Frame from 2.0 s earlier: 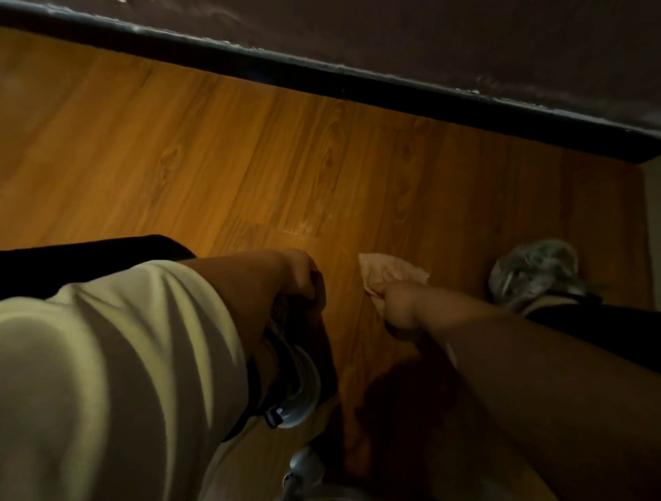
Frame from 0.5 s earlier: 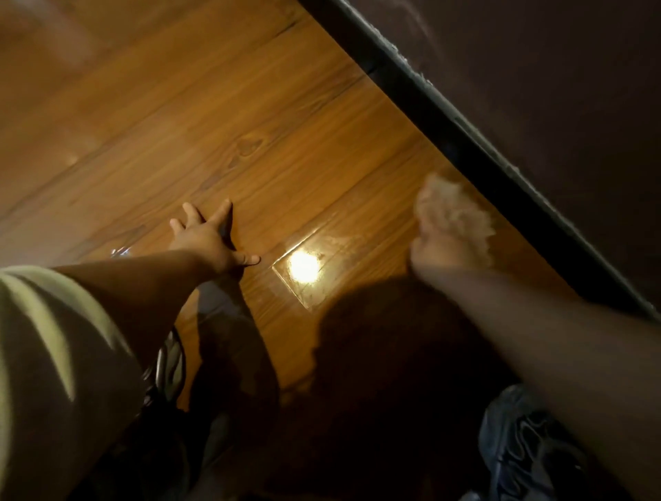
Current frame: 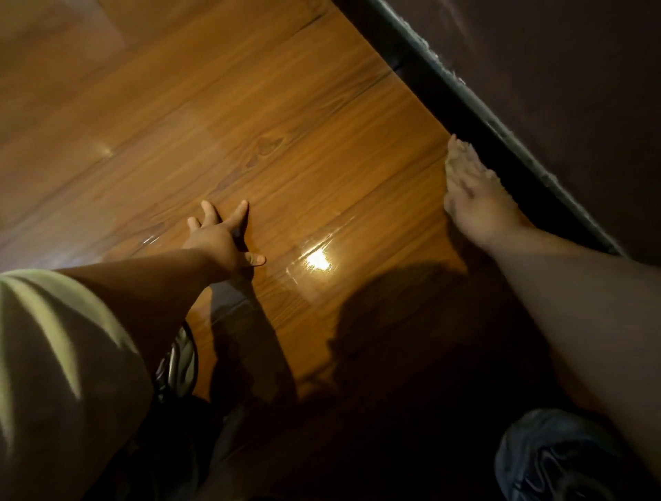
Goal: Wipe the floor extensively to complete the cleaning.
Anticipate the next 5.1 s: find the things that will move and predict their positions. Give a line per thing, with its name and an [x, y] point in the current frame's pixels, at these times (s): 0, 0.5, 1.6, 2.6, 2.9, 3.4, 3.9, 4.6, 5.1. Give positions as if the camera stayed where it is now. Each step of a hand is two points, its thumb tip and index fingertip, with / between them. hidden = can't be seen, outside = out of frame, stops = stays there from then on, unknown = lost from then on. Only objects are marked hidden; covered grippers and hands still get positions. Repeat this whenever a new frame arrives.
pink cleaning cloth: [473, 176] [339, 246] [285, 218] [303, 144] [347, 148] [347, 89] [335, 88] [349, 223] [268, 269]
left hand: [261, 260]/[243, 200] [249, 249]/[243, 199] [274, 230]/[254, 201] [301, 172]/[305, 141] [356, 181]/[360, 147] [374, 117]/[368, 90] [354, 109]/[345, 90] [353, 260]/[361, 222] [295, 322]/[303, 273]
right hand: [446, 181]/[443, 153] [326, 297]/[315, 285] [303, 218]/[291, 204] [468, 208]/[466, 180] [464, 208]/[455, 183] [465, 211]/[466, 180] [472, 213]/[466, 194] [474, 222]/[471, 202] [438, 265]/[434, 243]

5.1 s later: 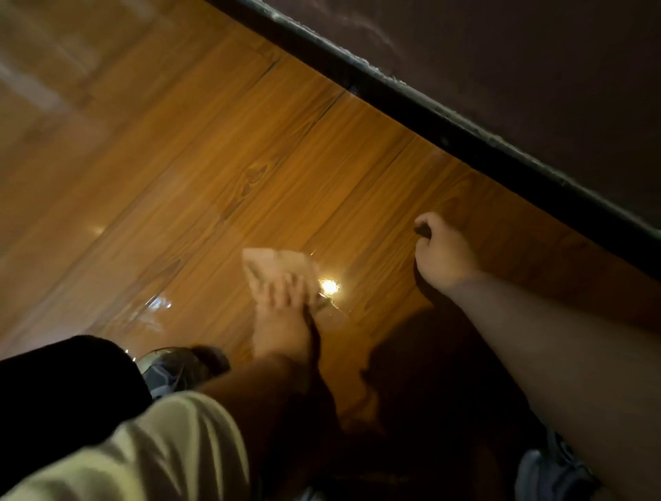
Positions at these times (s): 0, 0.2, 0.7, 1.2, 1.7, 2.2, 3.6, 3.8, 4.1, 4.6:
pink cleaning cloth: [280, 275] [371, 314] [314, 237] [279, 192] [203, 123] [172, 139] [215, 176] [287, 88] [200, 245] [204, 161]
left hand: [314, 317]/[311, 272] [355, 349]/[381, 319] [303, 229]/[309, 229] [265, 160]/[273, 159] [184, 108]/[195, 96] [152, 138]/[146, 122] [154, 196]/[125, 192] [169, 210]/[128, 192] [150, 232]/[125, 196] [143, 242]/[104, 204]
right hand: [424, 234]/[417, 217] [419, 256]/[406, 243] [320, 258]/[317, 248] [282, 167]/[279, 186] [219, 116]/[213, 115] [174, 113]/[168, 116] [212, 191]/[192, 185] [290, 89]/[289, 72] [201, 252]/[178, 253] [198, 188]/[185, 172]

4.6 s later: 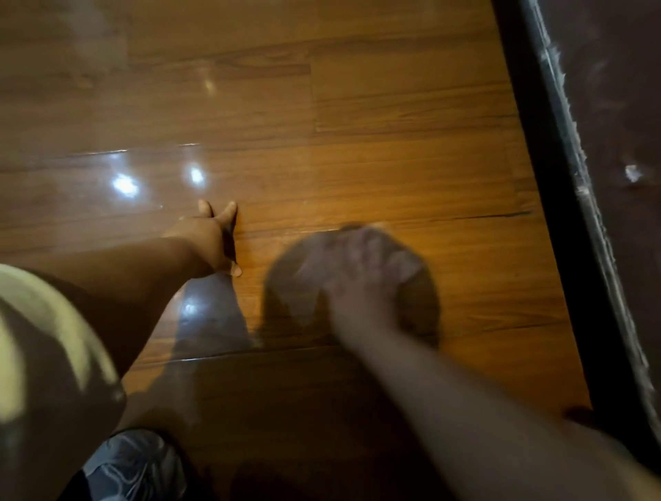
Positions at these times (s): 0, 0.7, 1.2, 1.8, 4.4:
pink cleaning cloth: [359, 258] [282, 290] [397, 202] [458, 172] [281, 408]
left hand: [235, 276]/[231, 197] [235, 273]/[231, 196] [237, 270]/[234, 196] [237, 236]/[235, 169] [196, 399]/[196, 397]
right hand: [330, 284]/[331, 249] [282, 307]/[264, 288] [370, 219]/[376, 200] [429, 181]/[450, 153] [293, 471]/[287, 391]

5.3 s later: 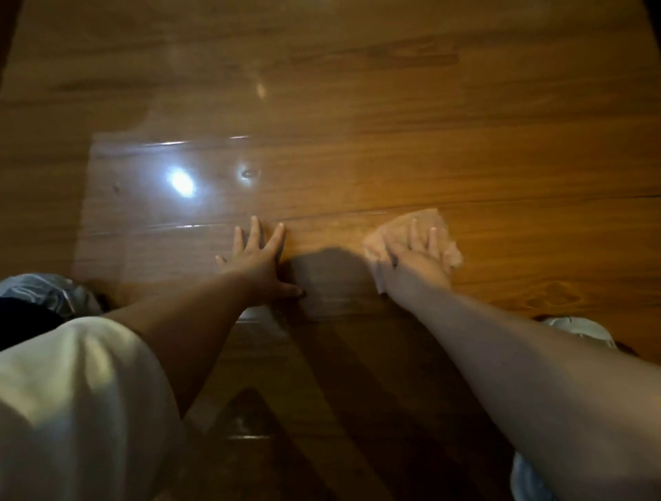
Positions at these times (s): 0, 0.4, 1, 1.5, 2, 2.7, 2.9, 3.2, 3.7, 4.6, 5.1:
pink cleaning cloth: [411, 246] [381, 253] [299, 281] [266, 257] [450, 185] [430, 120] [336, 150] [471, 128] [380, 107] [393, 139] [335, 170]
left hand: [301, 294]/[282, 221] [266, 285]/[267, 212] [249, 248]/[264, 202] [252, 214]/[258, 162] [277, 177]/[282, 113] [274, 184]/[287, 119] [274, 183]/[287, 119] [273, 184]/[286, 118] [275, 180]/[286, 116] [249, 177]/[242, 120] [187, 195]/[194, 138]
right hand: [378, 256]/[381, 230] [366, 269]/[361, 243] [288, 285]/[281, 259] [267, 288]/[263, 266] [426, 183]/[451, 165] [402, 128]/[419, 105] [319, 171]/[309, 144] [444, 134]/[464, 114] [363, 126]/[362, 101] [365, 144]/[380, 123] [313, 182]/[324, 155]

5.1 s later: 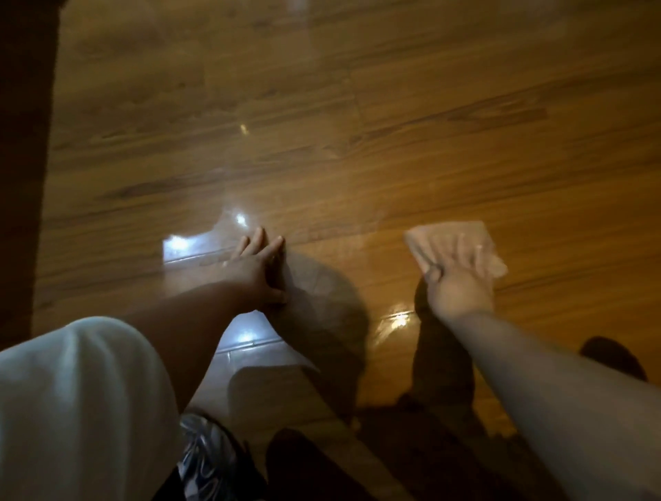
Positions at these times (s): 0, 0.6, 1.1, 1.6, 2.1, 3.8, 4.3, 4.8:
pink cleaning cloth: [454, 251] [370, 314] [287, 223] [335, 218] [365, 252] [341, 358] [255, 340] [293, 331]
left hand: [285, 299]/[279, 232] [284, 305]/[284, 268] [311, 252]/[292, 223] [345, 232]/[340, 206] [370, 281]/[378, 247] [345, 389]/[357, 348] [263, 366]/[267, 339] [264, 338]/[268, 351]
right hand: [431, 267]/[433, 234] [370, 312]/[363, 296] [461, 273]/[460, 246] [447, 213]/[465, 184] [425, 205]/[456, 183] [409, 296]/[420, 267] [388, 319]/[403, 293] [326, 341]/[304, 321]

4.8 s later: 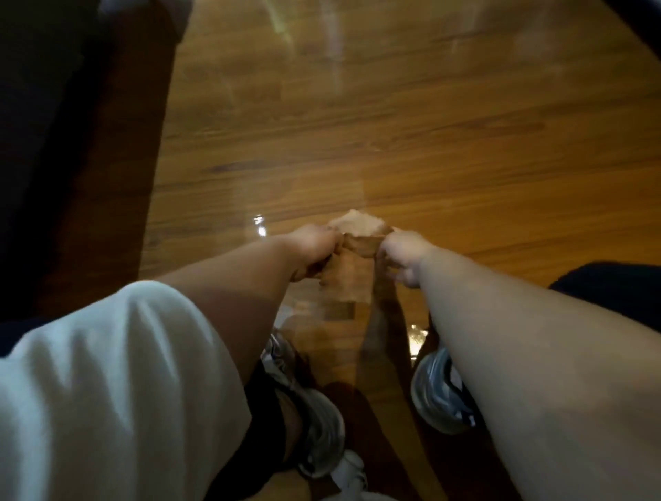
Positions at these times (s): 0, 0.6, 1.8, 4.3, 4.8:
pink cleaning cloth: [356, 243] [321, 333] [250, 362] [138, 223] [188, 249]
left hand: [337, 245]/[340, 250] [325, 371]/[347, 348] [220, 387]/[250, 378] [144, 240]/[148, 215] [186, 279]/[202, 253]
right hand: [378, 254]/[362, 240] [360, 267]/[365, 243] [281, 288]/[282, 259] [215, 221]/[221, 204] [218, 232]/[218, 212]

